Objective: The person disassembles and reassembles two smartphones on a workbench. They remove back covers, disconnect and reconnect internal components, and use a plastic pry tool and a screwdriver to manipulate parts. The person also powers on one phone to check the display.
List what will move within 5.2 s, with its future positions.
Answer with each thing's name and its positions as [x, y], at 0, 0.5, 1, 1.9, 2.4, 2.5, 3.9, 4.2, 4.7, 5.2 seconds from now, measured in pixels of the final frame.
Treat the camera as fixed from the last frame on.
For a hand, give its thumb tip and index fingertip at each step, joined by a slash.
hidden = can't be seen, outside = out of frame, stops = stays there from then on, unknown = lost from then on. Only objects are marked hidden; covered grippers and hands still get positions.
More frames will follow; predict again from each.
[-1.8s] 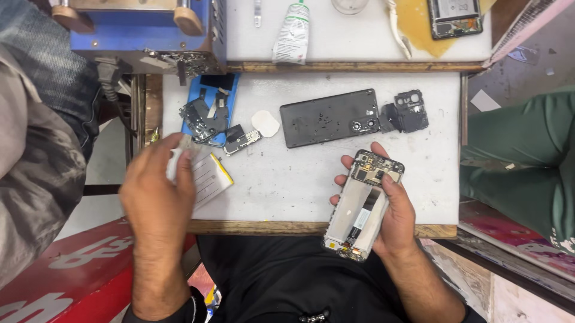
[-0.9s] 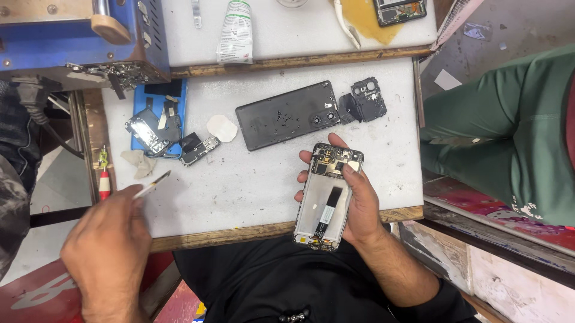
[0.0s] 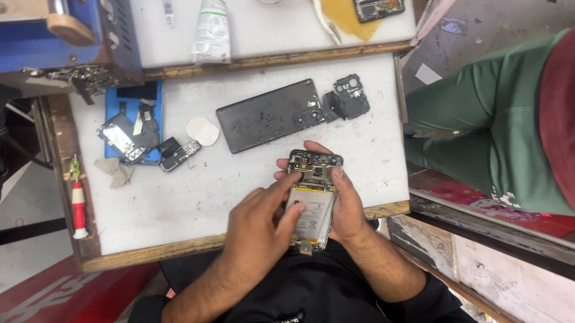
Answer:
opened phone with silver inner frame: [311, 199] [317, 204] [311, 209] [296, 212] [292, 216] [292, 216] [291, 216] [288, 214] [290, 210] [305, 179]
white battery with yellow edges: [308, 214] [314, 220] [309, 223] [294, 225] [291, 231] [291, 232] [290, 231] [287, 230] [289, 226] [296, 189]
left hand: [303, 209]/[296, 172] [295, 189]/[285, 160] [300, 191]/[296, 169] [286, 224]/[266, 176] [292, 212]/[274, 177] [292, 210]/[282, 188] [297, 208]/[292, 199] [295, 205]/[290, 196] [298, 197]/[285, 187] [271, 221]/[276, 201]
right hand: [339, 166]/[307, 143] [328, 180]/[309, 147] [322, 180]/[306, 159] [312, 236]/[305, 175] [296, 224]/[296, 189] [297, 222]/[298, 189] [306, 211]/[298, 192] [302, 211]/[294, 190] [305, 207]/[296, 181] [324, 176]/[324, 141]

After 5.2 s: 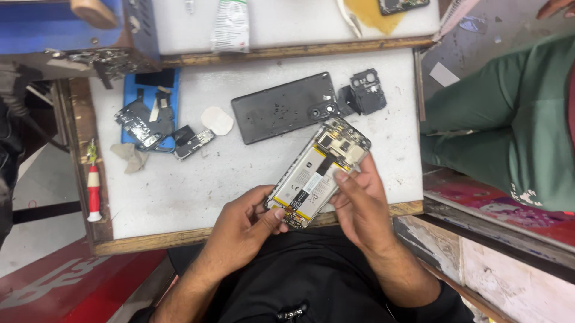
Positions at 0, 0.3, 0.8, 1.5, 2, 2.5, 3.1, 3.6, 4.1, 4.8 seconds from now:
opened phone with silver inner frame: [319, 172] [321, 171] [300, 174] stops
white battery with yellow edges: [309, 182] [311, 181] [291, 178] stops
silver and black speaker module with flap: [193, 143] [193, 143] [193, 143] [193, 143] [193, 143] [193, 143] [202, 135] [209, 144] [235, 134] [260, 96]
left hand: [282, 212]/[288, 193] [280, 200]/[290, 184] [263, 178]/[262, 163] [256, 192]/[249, 174] [260, 194]/[254, 184] [239, 172]/[234, 160] [196, 142]/[180, 116] [212, 150]/[198, 142] [237, 149]/[235, 120] [159, 108]/[150, 104]
right hand: [338, 170]/[339, 135] [345, 172]/[346, 143] [352, 177]/[356, 152] [316, 202]/[309, 177] [289, 226]/[280, 191] [281, 238]/[268, 202] [280, 235]/[269, 202] stops

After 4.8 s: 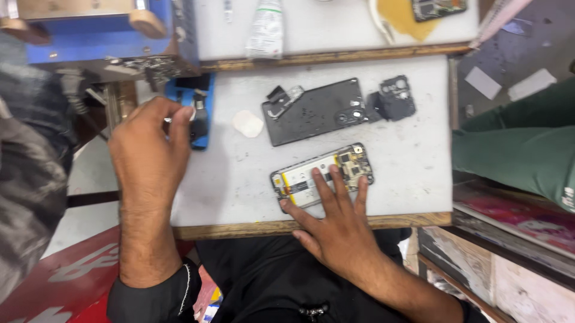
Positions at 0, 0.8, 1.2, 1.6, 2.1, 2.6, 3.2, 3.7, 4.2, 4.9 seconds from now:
narrow black bottom cover piece: [198, 117] [201, 140] [202, 151] [266, 200] [273, 195] [275, 193] stops
shiny dark motherboard cover plate: [172, 123] [172, 123] [172, 123] [172, 123] [172, 123] [172, 123] [172, 123] [172, 123] [177, 121] [194, 173]
left hand: [191, 112]/[182, 107] [211, 128]/[200, 123] [204, 156]/[198, 147] [273, 201]/[265, 186] [279, 196]/[274, 177] [283, 195]/[280, 172] [279, 187]/[269, 175] [274, 177]/[267, 178] [199, 142]/[161, 103] [197, 178]/[201, 165]
right hand: [295, 236]/[284, 204] [297, 236]/[287, 206] [296, 238]/[286, 207] [299, 238]/[305, 197] [298, 240]/[300, 207] [299, 244]/[294, 216] [299, 246]/[292, 217] [298, 249]/[291, 214] [297, 244]/[290, 211] [323, 226]/[320, 211]

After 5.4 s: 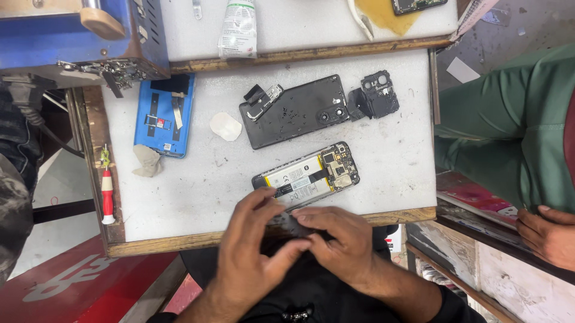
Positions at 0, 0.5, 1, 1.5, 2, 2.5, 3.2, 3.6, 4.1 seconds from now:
opened phone with silver inner frame: [305, 177] [305, 177] [308, 179] [167, 138] [165, 142] stops
white battery with yellow edges: [296, 181] [296, 181] [302, 180] [162, 147] [157, 150] stops
shiny dark motherboard cover plate: [287, 224] [161, 126] [150, 113] stops
black Vivo phone with exposed internals: [419, 5] [419, 5] [419, 5] [419, 5] outside outside [324, 156] [297, 160] [242, 165]
left hand: [304, 243]/[278, 203] [187, 136]/[143, 100] [303, 210]/[301, 180] [175, 173]/[143, 154] [210, 179]/[196, 164] [223, 198]/[219, 192] [285, 196]/[289, 175] [315, 199]/[296, 146] [203, 182]/[264, 140]
right hand: [303, 227]/[304, 216] [359, 183]/[356, 168] [388, 170]/[384, 163] [377, 172]/[372, 164] [399, 0]/outside outside [336, 171]/[336, 138] [329, 184]/[322, 143] [351, 171]/[336, 143]

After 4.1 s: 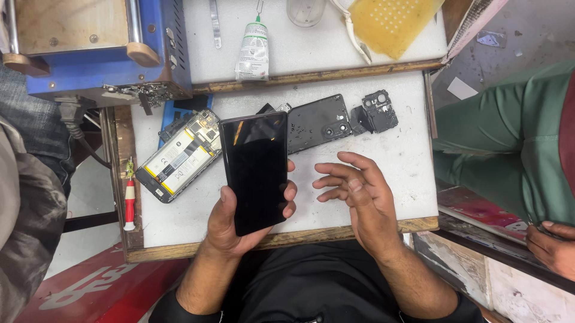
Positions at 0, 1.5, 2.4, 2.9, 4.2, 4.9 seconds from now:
black Vivo phone with exposed internals: [256, 172] [282, 187] [297, 188] [304, 181] stops
left hand: [220, 189]/[274, 152] [241, 192]/[302, 176] [274, 212]/[310, 174] [311, 216]/[315, 181] [334, 194]/[344, 185] [320, 194]/[327, 183]
right hand: [355, 181]/[340, 156] [309, 197]/[298, 165] [350, 143]/[369, 107] [351, 199]/[340, 188] [358, 189]/[354, 163] [362, 191]/[355, 166]

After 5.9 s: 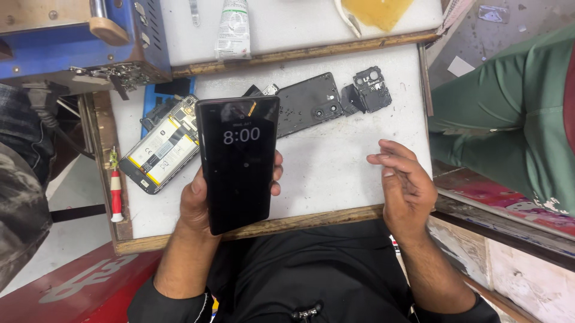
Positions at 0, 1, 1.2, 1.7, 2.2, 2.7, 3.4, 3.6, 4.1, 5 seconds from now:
black Vivo phone with exposed internals: [239, 163] [305, 160] [313, 162] [311, 168] stops
left hand: [197, 184]/[260, 134] [308, 193]/[286, 146] [320, 192]/[315, 158] [322, 176]/[335, 163] [330, 179]/[339, 166] [327, 188]/[337, 160] [275, 214]/[268, 196] [281, 213]/[275, 202] [283, 207]/[278, 200] [278, 231]/[281, 215]
right hand: [388, 169]/[381, 158] [428, 210]/[424, 183] [417, 218]/[406, 165] [373, 229]/[363, 164] [367, 211]/[362, 148] [363, 181]/[354, 167] [340, 211]/[333, 200] [344, 217]/[335, 208] [344, 213]/[337, 208] [323, 226]/[319, 212]

